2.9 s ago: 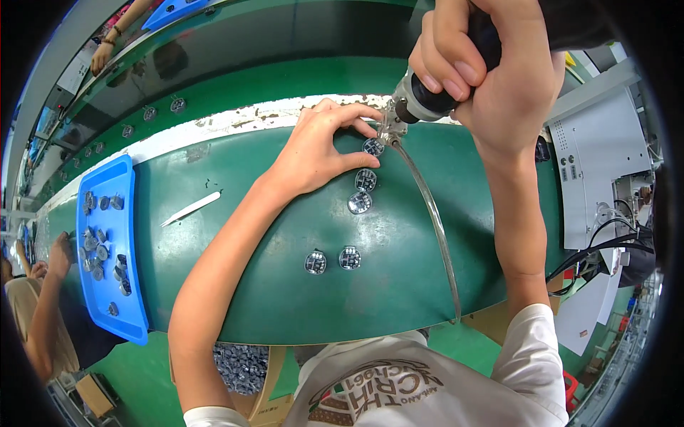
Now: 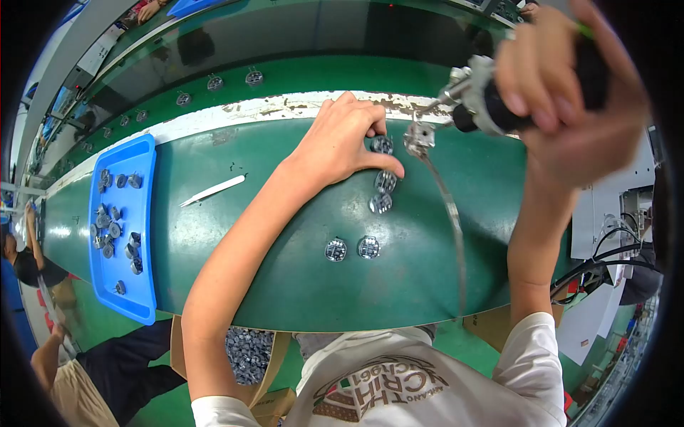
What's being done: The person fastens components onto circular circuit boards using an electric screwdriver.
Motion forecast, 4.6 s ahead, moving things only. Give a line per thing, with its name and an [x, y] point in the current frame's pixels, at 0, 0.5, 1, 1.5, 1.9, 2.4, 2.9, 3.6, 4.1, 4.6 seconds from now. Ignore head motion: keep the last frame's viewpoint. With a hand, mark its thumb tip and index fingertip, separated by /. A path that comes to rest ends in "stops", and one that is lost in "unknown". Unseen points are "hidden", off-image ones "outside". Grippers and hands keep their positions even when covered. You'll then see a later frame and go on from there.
black electric screwdriver: [524, 91] [523, 72] [497, 80] [451, 85] [448, 87] [437, 80] [531, 109] [444, 86] [444, 83] [419, 75]
round circuit board: [382, 145] [396, 175] stops
round circuit board: [253, 78] [262, 78] [397, 142] stops
left hand: [389, 171]/[368, 135] [265, 86]/[256, 60] [389, 160]/[385, 136] [389, 160]/[381, 137] [390, 159]/[383, 137] [392, 158]/[384, 136] [396, 159]/[404, 119] [391, 155]/[399, 112] [391, 156]/[397, 112] [392, 152]/[393, 114]

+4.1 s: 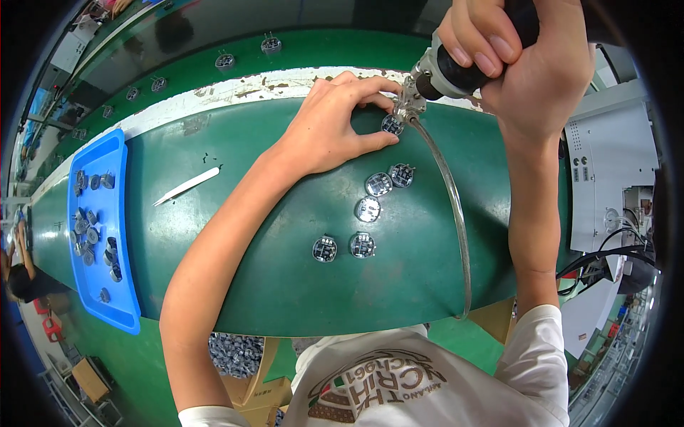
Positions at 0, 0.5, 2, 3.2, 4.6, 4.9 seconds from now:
black electric screwdriver: [468, 56] [439, 42] [532, 58] [451, 43] [458, 45] [446, 36]
round circuit board: [392, 125] [391, 125] [412, 179] stops
round circuit board: [270, 45] [270, 45] [386, 105] [398, 116] [377, 111] [381, 109]
left hand: [388, 139]/[395, 89] [389, 135]/[390, 91] [378, 123]/[393, 76] [390, 125]/[388, 83] [392, 133]/[370, 105] [394, 131]/[367, 105]

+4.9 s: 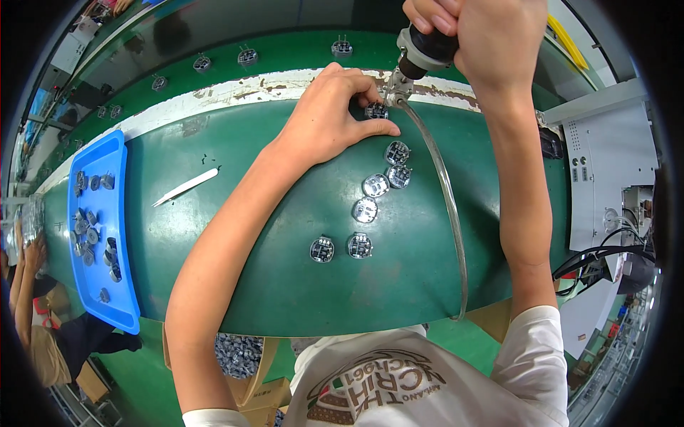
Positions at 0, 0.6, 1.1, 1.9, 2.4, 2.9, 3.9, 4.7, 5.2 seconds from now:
black electric screwdriver: [438, 37] [580, 82] [591, 43] [481, 40] [458, 41] [439, 36] [458, 47] [570, 70] [558, 51]
round circuit board: [376, 111] [388, 136] [371, 181] stops
round circuit board: [342, 47] [342, 47] [342, 47] [393, 118] [388, 118] [382, 120] [376, 116] [384, 151] [384, 151]
round circuit board: [248, 57] [248, 57] [248, 57] [248, 57] [248, 57] [248, 57] [248, 57] [248, 57] [384, 62]
left hand: [390, 132]/[363, 107] [395, 165]/[382, 127] [372, 57]/[342, 40] [381, 139]/[379, 114] [383, 139]/[376, 112] [389, 139]/[370, 109] [391, 143]/[357, 109] [386, 104]/[354, 72] [391, 78]/[374, 57]

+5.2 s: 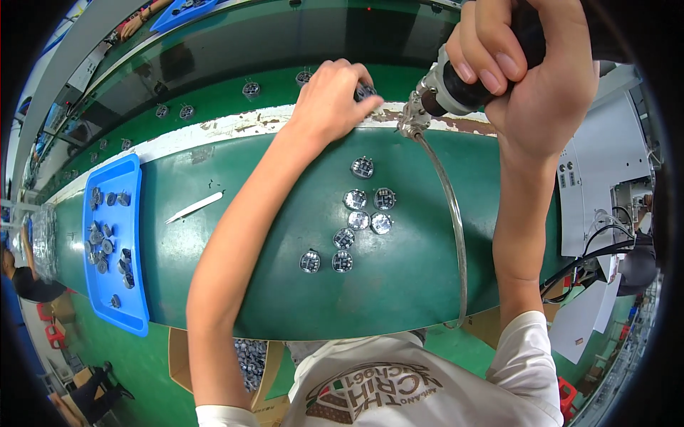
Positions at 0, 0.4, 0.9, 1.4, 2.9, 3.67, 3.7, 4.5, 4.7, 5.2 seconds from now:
black electric screwdriver: [479, 69] [418, 88] [400, 91] [397, 90] [455, 84] [503, 82] [493, 80] [392, 93] [388, 86] [477, 107]
round circuit board: [364, 93] [359, 151] [350, 152] [344, 154] [348, 155] [358, 154] [358, 153] [343, 154] [351, 153] [345, 156]
left hand: [376, 106]/[360, 87] [371, 168]/[368, 143] [374, 170]/[372, 139] [374, 169]/[373, 138] [373, 147]/[368, 140] [363, 167]/[369, 141] [363, 167]/[368, 142] [365, 163]/[357, 143] [367, 163]/[359, 143] [371, 164]/[349, 142]

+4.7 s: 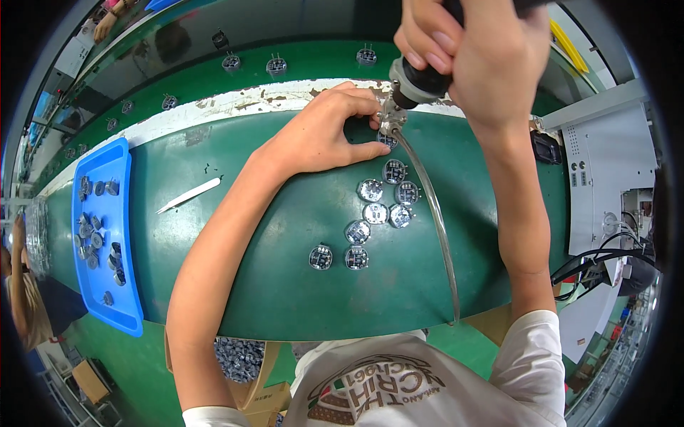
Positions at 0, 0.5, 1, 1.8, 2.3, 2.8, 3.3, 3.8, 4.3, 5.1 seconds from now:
black electric screwdriver: [433, 62] [559, 105] [465, 73] [453, 73] [450, 67] [450, 72] [496, 19] [613, 176] [616, 180] [598, 121]
left hand: [381, 149]/[372, 127] [384, 150]/[362, 125] [382, 149]/[355, 125] [382, 148]/[354, 124] [383, 146]/[354, 124] [382, 148]/[355, 126] [390, 147]/[365, 123] [423, 201]/[396, 146] [386, 202]/[368, 177] [366, 190]/[345, 169]

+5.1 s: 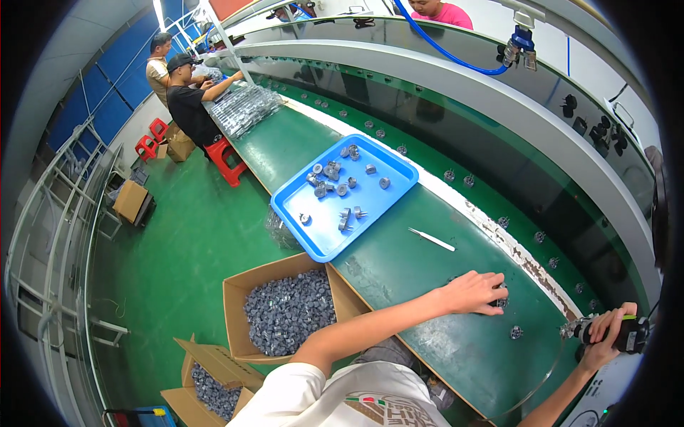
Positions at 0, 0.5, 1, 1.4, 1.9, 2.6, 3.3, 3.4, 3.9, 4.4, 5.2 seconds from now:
black electric screwdriver: [611, 332] [606, 328] [610, 330] [611, 329] [611, 331] [610, 334] [613, 337] [613, 335] [614, 333] [617, 337] [615, 290]
left hand: [496, 311]/[498, 294] [498, 307]/[500, 289] [501, 301]/[501, 284] [499, 300]/[500, 284] [504, 312]/[504, 295] [426, 184]/[419, 173] [477, 307]/[481, 286] [479, 309]/[483, 290] [507, 334]/[509, 324] [368, 198]/[357, 176] [523, 250]/[525, 235]

